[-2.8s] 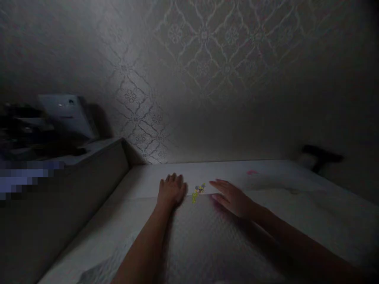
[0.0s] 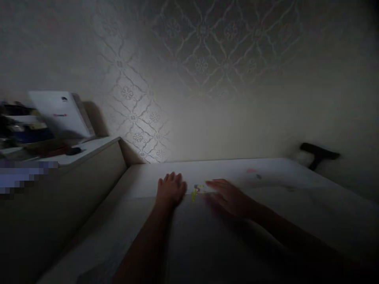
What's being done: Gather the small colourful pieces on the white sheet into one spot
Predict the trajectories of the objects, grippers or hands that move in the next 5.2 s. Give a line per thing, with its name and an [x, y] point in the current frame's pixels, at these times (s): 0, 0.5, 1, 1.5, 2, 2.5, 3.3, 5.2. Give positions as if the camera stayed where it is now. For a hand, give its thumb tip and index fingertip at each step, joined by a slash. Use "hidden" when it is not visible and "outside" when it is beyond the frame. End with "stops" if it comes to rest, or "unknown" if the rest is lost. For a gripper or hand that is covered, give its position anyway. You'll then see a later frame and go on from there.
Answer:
small yellow scrap: [201, 189] [201, 189] [201, 189] [201, 189] [201, 189] [201, 189] [201, 189] [253, 177]
small grey scrap: [196, 186] [196, 189] [197, 188] [219, 183] [240, 179] [259, 175] [262, 176] [262, 176]
right hand: [213, 195]/[204, 186] [196, 192]/[191, 186] [201, 196]/[196, 195] [213, 202]/[206, 199] [237, 195]/[229, 193] [262, 185]/[258, 185] [223, 211]/[216, 198] [259, 177]/[252, 176]

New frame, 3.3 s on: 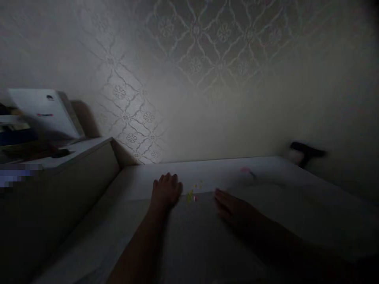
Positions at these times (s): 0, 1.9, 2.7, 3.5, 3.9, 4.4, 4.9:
small yellow scrap: [195, 186] [247, 176] hidden [247, 179] stops
right hand: [218, 211]/[211, 198] [253, 176]/[246, 175] [241, 177]/[233, 175] [204, 198]/[201, 191] [241, 185]/[241, 189] [228, 185]/[222, 182] [195, 199]/[190, 190]

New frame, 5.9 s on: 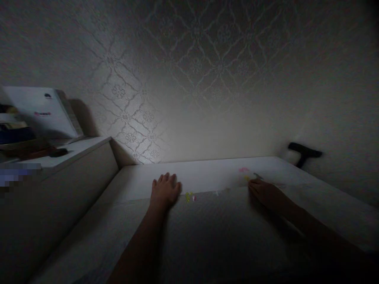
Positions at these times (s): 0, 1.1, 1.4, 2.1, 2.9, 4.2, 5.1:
yellow-green scrap: [188, 197] [188, 198] [189, 205] hidden hidden [253, 186] [253, 186]
right hand: [253, 188]/[249, 193] [191, 213]/[187, 203] [195, 221]/[189, 208] [229, 214]/[224, 205] [254, 188]/[250, 191] [210, 207]/[200, 201] [212, 198]/[211, 196]

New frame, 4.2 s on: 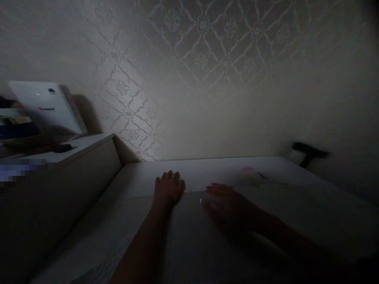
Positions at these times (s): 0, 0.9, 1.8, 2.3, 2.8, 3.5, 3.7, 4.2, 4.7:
right hand: [214, 205]/[203, 199] [215, 196]/[213, 194] [258, 189]/[257, 196] [203, 228]/[194, 221] [236, 217]/[225, 209] [230, 207]/[219, 200] [206, 208]/[197, 201] [250, 187]/[244, 190] [260, 183]/[251, 181]

